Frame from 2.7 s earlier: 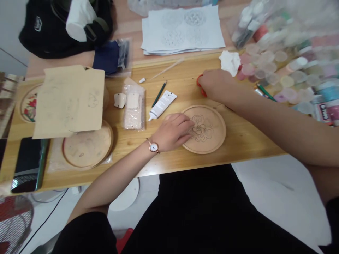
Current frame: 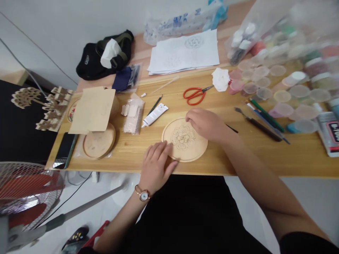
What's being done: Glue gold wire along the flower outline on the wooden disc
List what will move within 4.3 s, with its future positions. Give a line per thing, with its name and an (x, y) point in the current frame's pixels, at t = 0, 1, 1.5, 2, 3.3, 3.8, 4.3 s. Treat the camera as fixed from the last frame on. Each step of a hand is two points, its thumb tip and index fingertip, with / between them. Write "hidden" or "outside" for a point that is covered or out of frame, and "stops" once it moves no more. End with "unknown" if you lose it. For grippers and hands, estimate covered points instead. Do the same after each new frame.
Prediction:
left hand: (176, 161)/(172, 146) (176, 117)/(178, 115) (179, 120)/(176, 124) (179, 120)/(174, 127) (179, 120)/(173, 128) (176, 119)/(172, 129) (174, 120)/(171, 129)
right hand: (192, 120)/(187, 123) (188, 117)/(181, 116) (184, 120)/(178, 120) stops

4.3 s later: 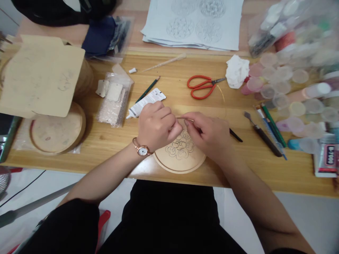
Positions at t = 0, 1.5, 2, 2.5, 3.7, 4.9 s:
left hand: (175, 118)/(168, 130) (180, 120)/(172, 128) (181, 124)/(176, 128) (182, 126)/(176, 129) (183, 123)/(180, 123) (184, 125)/(179, 126)

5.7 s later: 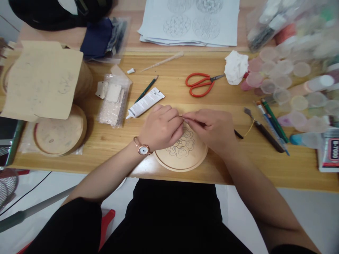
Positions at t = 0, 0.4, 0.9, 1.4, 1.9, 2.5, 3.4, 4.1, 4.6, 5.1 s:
thin gold wire: (183, 117) (183, 117) (183, 117) (183, 117) (182, 117) (182, 120) (186, 125) (180, 132) (178, 136) (178, 135)
left hand: (183, 123)/(178, 125) (183, 123)/(179, 125) (183, 124)/(178, 126) (184, 124)/(179, 126) (179, 120)/(177, 123) (183, 122)/(179, 127) (173, 110)/(176, 111) (170, 159)/(166, 144) stops
right hand: (187, 118)/(180, 118) (187, 118)/(180, 119) (187, 119)/(180, 118) (187, 119)/(180, 119) (187, 119)/(180, 120) (181, 125)/(175, 114) (190, 127)/(187, 129) (187, 135)/(182, 135) (184, 136)/(178, 136) (183, 137)/(177, 137)

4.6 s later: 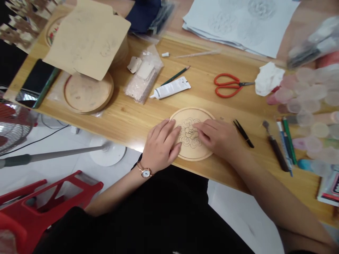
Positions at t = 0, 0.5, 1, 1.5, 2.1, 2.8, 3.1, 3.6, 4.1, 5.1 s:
thin gold wire: (194, 126) (195, 125) (193, 126) (194, 126) (205, 121) (209, 120) (214, 121) (225, 115) (250, 98) outside
left hand: (181, 143)/(181, 129) (181, 143)/(181, 128) (181, 143)/(181, 128) (181, 143)/(181, 128) (202, 130)/(197, 123) (196, 128)/(194, 133) (197, 131)/(194, 137) (185, 138)/(184, 143) (167, 132)/(171, 124) (164, 93)/(168, 90)
right hand: (200, 128)/(193, 127) (199, 129)/(193, 127) (198, 129)/(192, 128) (198, 129)/(193, 128) (208, 130)/(201, 124) (211, 127)/(204, 123) (216, 125)/(209, 124) (225, 118)/(219, 116) (223, 105)/(229, 95) outside/(317, 60)

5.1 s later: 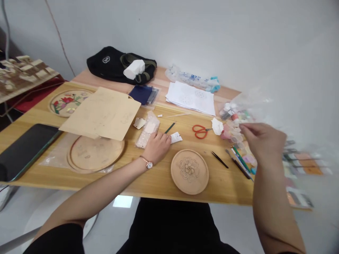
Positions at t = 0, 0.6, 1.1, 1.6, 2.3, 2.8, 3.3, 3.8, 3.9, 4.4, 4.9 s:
thin gold wire: (238, 124) (208, 120) (188, 117) stops
white glue tube: (174, 138) (174, 138) (174, 138) (174, 138) (215, 144) (212, 155) (210, 154) (210, 158) (210, 159) (212, 156) (210, 156)
left hand: (167, 142)/(168, 139) (170, 146)/(169, 138) (198, 187)/(195, 182) (174, 151)/(170, 147) (212, 162)/(206, 143) (186, 148)/(184, 150) stops
right hand: (238, 126)/(233, 126) (193, 145)/(191, 137) unknown

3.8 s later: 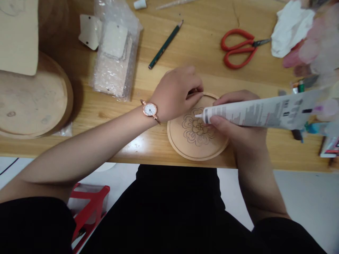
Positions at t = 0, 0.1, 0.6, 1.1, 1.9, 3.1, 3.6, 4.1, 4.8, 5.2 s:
white glue tube: (260, 112) (259, 116) (263, 107) (259, 108) (267, 75) (243, 82) (243, 82) (244, 83) (245, 84) (278, 75)
right hand: (205, 122)/(213, 111) (208, 120)/(214, 111) (213, 115)/(220, 109) (211, 115)/(219, 109) (209, 96)/(215, 93) (200, 102)/(203, 102) (200, 101)/(203, 102) (199, 104)/(202, 105) (199, 104)/(202, 105) (226, 85)/(220, 91)

